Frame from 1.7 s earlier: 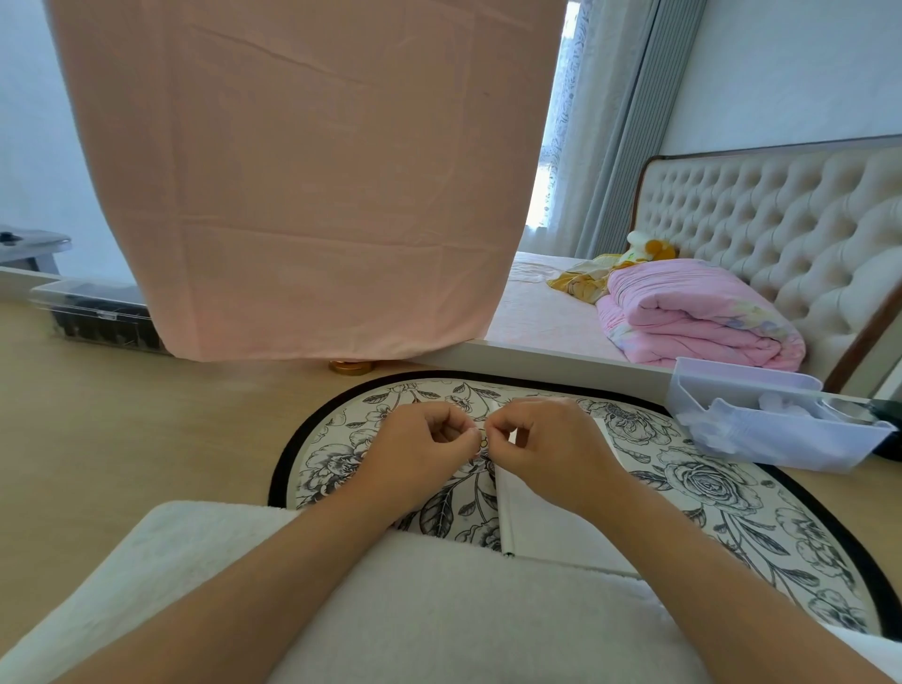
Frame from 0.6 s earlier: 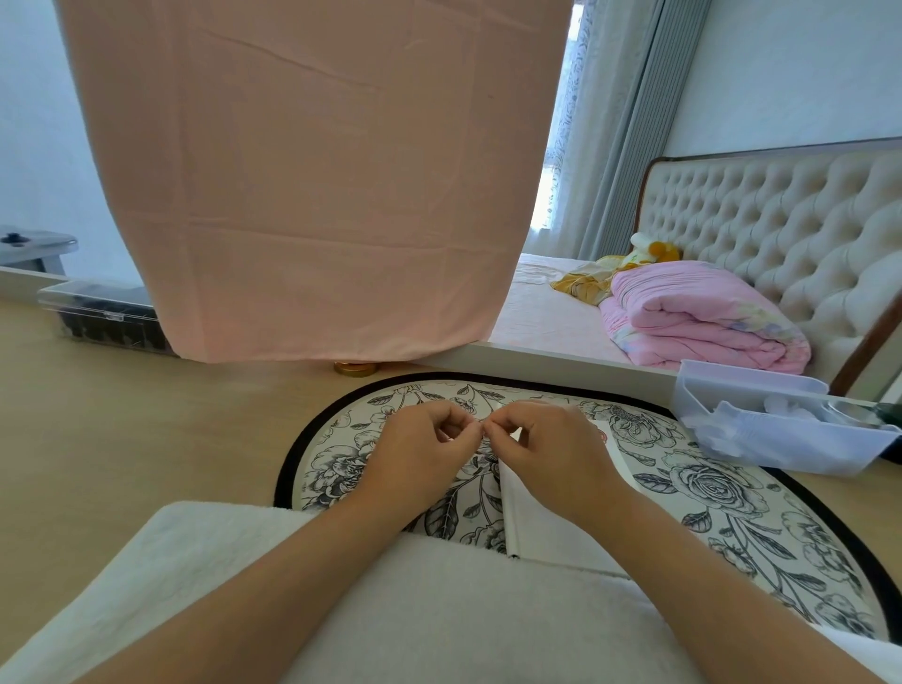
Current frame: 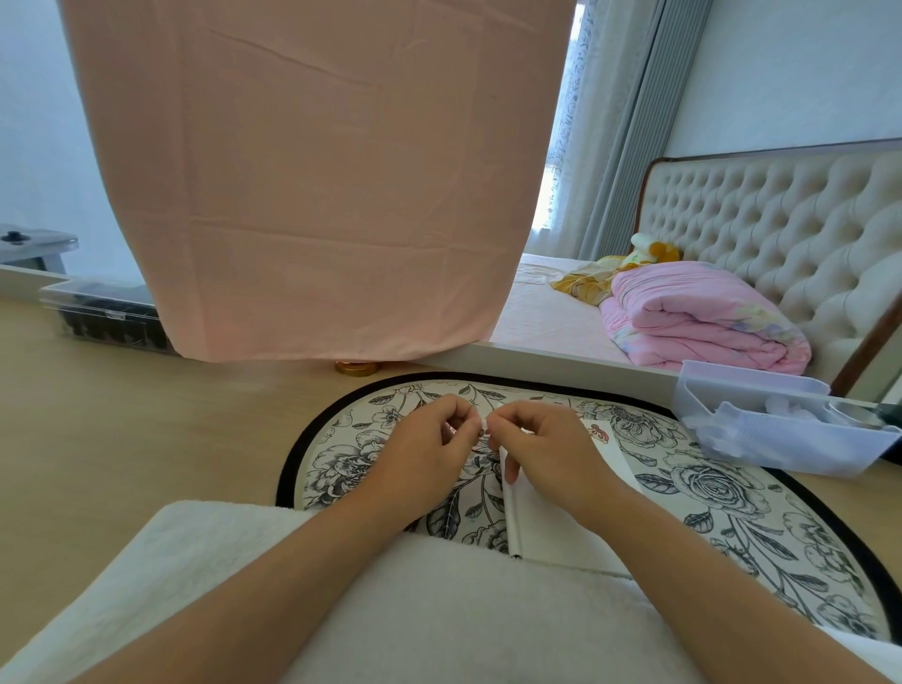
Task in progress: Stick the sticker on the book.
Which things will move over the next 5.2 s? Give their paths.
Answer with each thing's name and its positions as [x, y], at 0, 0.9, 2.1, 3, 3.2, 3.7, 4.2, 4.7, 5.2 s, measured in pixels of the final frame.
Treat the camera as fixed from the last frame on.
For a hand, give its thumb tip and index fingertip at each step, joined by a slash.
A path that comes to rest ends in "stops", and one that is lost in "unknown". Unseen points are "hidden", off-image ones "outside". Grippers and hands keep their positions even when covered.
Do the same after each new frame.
small yellow cartoon sticker: [485, 424] [539, 405] [629, 393] [530, 393] [529, 391] [534, 397] [525, 419] [527, 401] [554, 383]
left hand: [478, 418]/[483, 430] [538, 401]/[540, 412] [612, 398]/[622, 412] [532, 411]/[537, 426] [530, 405]/[535, 422] [499, 386]/[512, 398] [521, 413]/[517, 420] [517, 394]/[521, 401] [524, 414]/[519, 371]
right hand: [491, 418]/[485, 439] [549, 401]/[542, 410] [645, 391]/[649, 380] [524, 390]/[513, 392] [527, 389]/[508, 387] [540, 394]/[537, 406] [529, 411]/[529, 426] [533, 393]/[535, 395] [562, 378]/[562, 388]

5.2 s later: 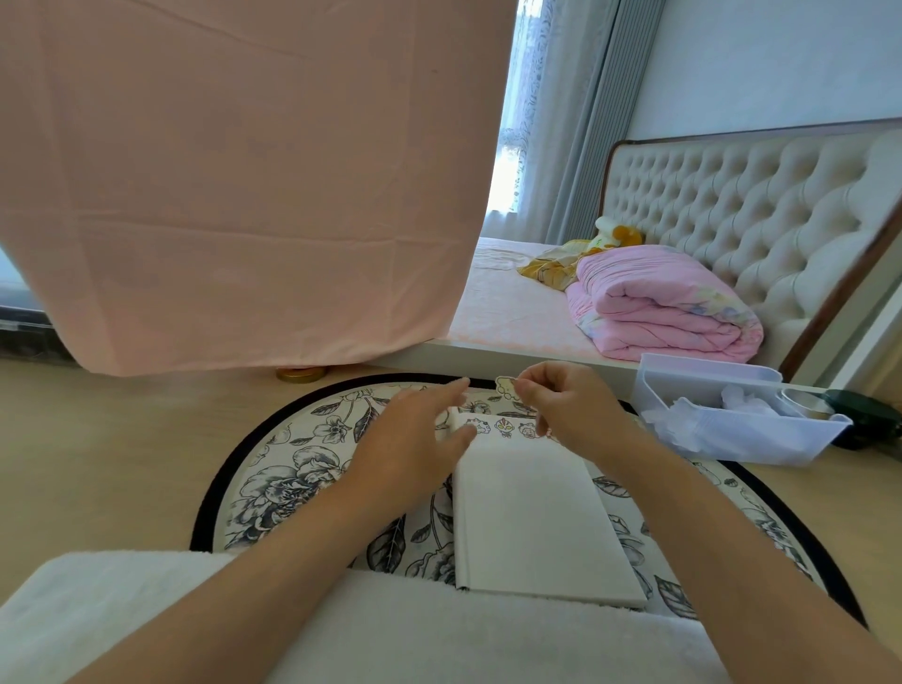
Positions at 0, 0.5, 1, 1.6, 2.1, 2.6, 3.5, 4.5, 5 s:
small yellow cartoon sticker: [507, 388] [475, 444] [470, 443] [479, 448] hidden hidden [482, 446] hidden hidden
pink and white bunny sticker: hidden hidden hidden hidden hidden hidden hidden [405, 444] [421, 420]
left hand: [476, 423]/[471, 376] [482, 464]/[464, 402] [482, 461]/[485, 421] [476, 454]/[485, 439] [472, 458]/[482, 450] [480, 459]/[485, 448] [460, 430]/[466, 412] [409, 440]/[402, 429] [400, 434]/[408, 420]
right hand: [516, 381]/[516, 392] [473, 430]/[492, 446] [472, 437]/[490, 448] [497, 465]/[480, 450] [487, 464]/[472, 429] [491, 479]/[485, 441] [500, 458]/[487, 429] [411, 427]/[418, 438] [428, 406]/[418, 408]

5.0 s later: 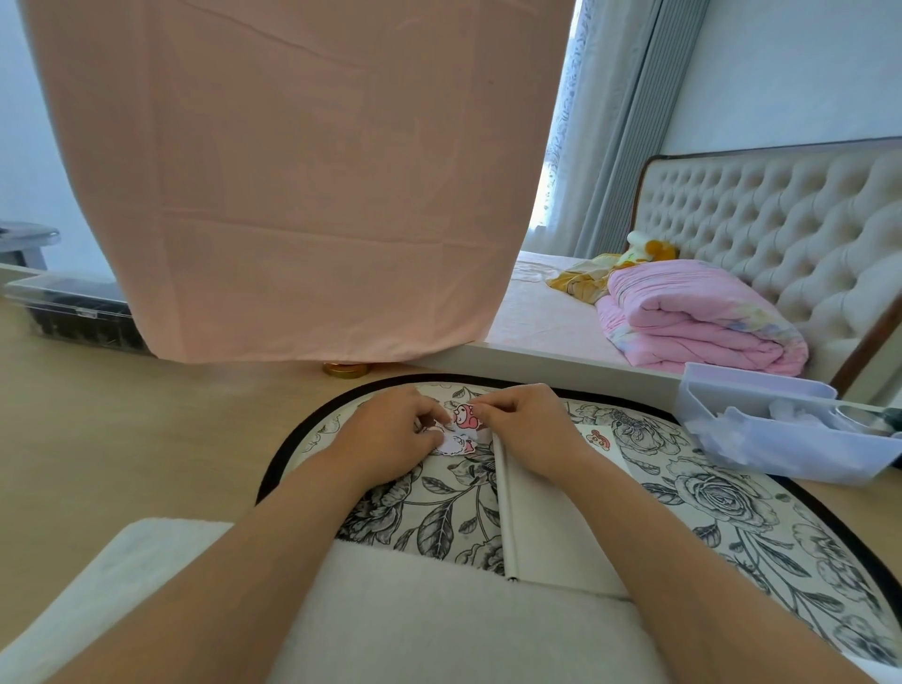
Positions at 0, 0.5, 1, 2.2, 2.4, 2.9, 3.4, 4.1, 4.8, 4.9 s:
pink and white bunny sticker: [467, 416] [462, 414] [470, 408] [528, 450] [515, 442] [521, 447] [522, 449] [519, 448] [514, 440] [515, 437]
left hand: [444, 429]/[452, 417] [456, 414]/[457, 412] [472, 403]/[466, 404] [526, 440]/[533, 452] [519, 433]/[525, 443] [525, 434]/[530, 446] [532, 439]/[531, 453] [530, 441]/[530, 456] [523, 437]/[523, 449] [524, 430]/[520, 439]
right hand: [473, 403]/[463, 405] [468, 401]/[463, 404] [474, 397]/[472, 398] [538, 433]/[537, 441] [528, 438]/[528, 447] [534, 431]/[533, 446] [536, 435]/[531, 450] [535, 438]/[528, 454] [532, 434]/[530, 456] [534, 427]/[529, 452]

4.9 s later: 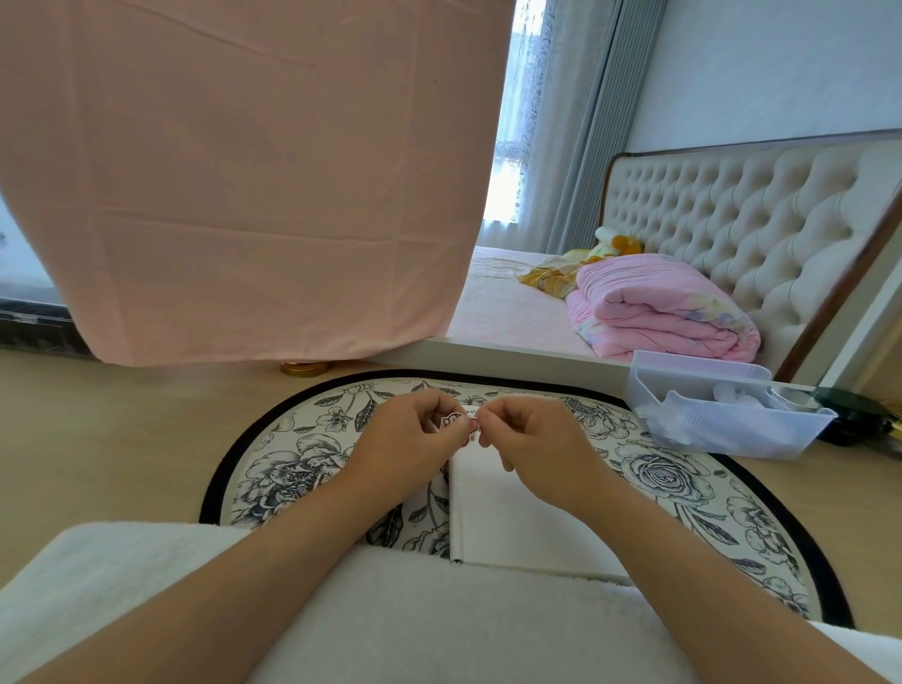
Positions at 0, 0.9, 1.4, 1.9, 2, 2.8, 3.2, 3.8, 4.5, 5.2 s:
pink and white bunny sticker: [464, 426] [478, 420] [477, 420] [476, 418] [474, 416] [485, 392] [554, 383] [597, 389] [522, 391] [497, 405]
left hand: [471, 419]/[468, 428] [475, 409]/[478, 421] [468, 405]/[476, 419] [469, 405]/[478, 421] [469, 406]/[476, 422] [480, 399]/[490, 404] [549, 373]/[548, 390] [583, 390]/[584, 411] [512, 392]/[524, 410] [483, 398]/[488, 410]
right hand: [483, 416]/[476, 441] [481, 406]/[477, 424] [482, 408]/[474, 421] [485, 406]/[474, 426] [486, 406]/[476, 425] [496, 394]/[491, 402] [562, 371]/[559, 382] [705, 369]/[697, 362] [527, 394]/[534, 391] [509, 398]/[505, 412]

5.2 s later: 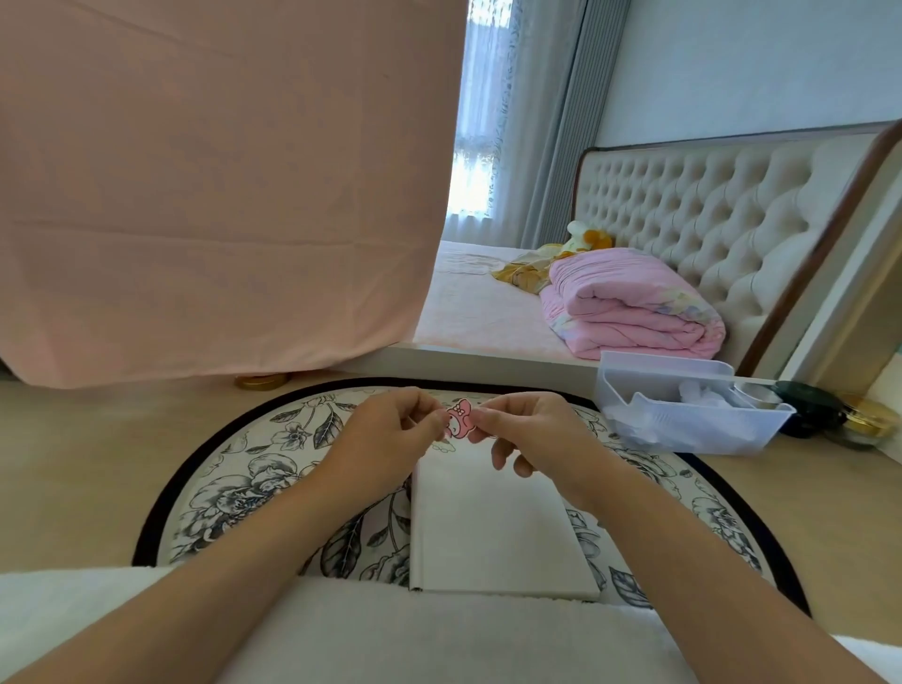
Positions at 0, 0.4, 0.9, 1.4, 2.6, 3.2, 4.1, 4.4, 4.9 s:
pink and white bunny sticker: [459, 417] [463, 397] [471, 400] [476, 451] stops
left hand: [444, 411]/[450, 424] [443, 394]/[450, 407] [449, 400]/[460, 406] [457, 460]/[451, 418] [455, 468]/[471, 460] [465, 484]/[477, 455] [464, 482]/[469, 453] [463, 477]/[480, 453] [458, 482]/[467, 465]
right hand: [471, 410]/[468, 424] [476, 390]/[481, 374] [478, 394]/[481, 403] [472, 436]/[495, 459] [474, 447]/[476, 423] [482, 472]/[465, 427] [478, 477]/[471, 430] [481, 487]/[463, 441] [470, 492]/[459, 439]

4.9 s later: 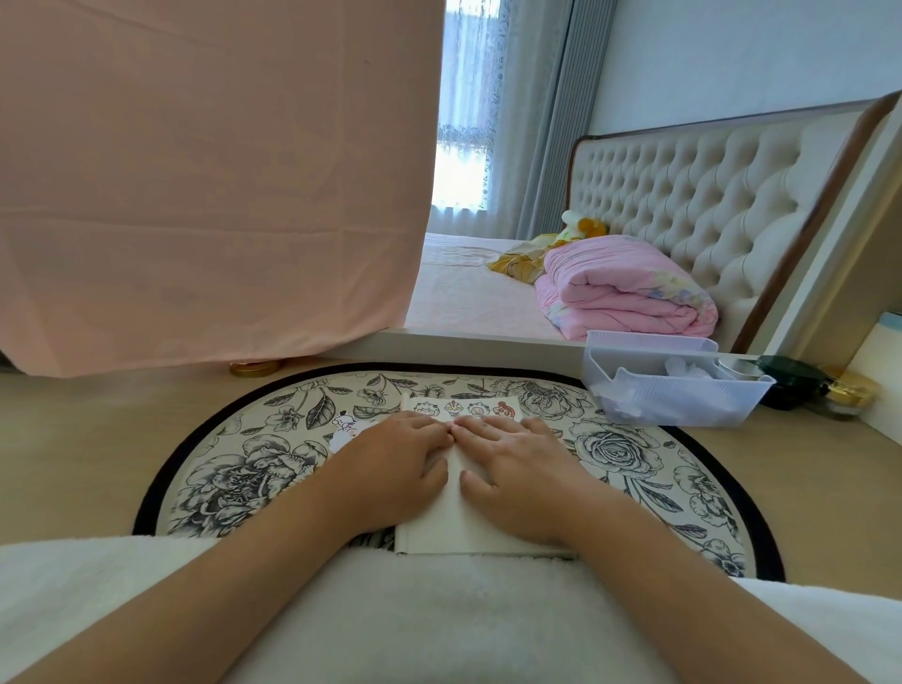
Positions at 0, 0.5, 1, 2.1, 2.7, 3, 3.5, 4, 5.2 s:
pink bear sticker: hidden hidden hidden [369, 404] [457, 416] [481, 417] [483, 417] [476, 414] [472, 415]
left hand: [444, 453]/[455, 440] [444, 446]/[453, 429] [350, 415]/[361, 389] [365, 407]/[372, 396] [436, 471]/[436, 417] [432, 467]/[440, 417] [487, 407]/[485, 409] [481, 408]/[480, 413] [469, 406]/[472, 416]
right hand: [457, 464]/[447, 416] [461, 468]/[455, 429] [418, 424]/[407, 398] [383, 390]/[375, 401] [465, 411]/[458, 412] [482, 403]/[474, 396] [484, 398]/[485, 402] [483, 398]/[480, 402] [473, 400]/[469, 416]

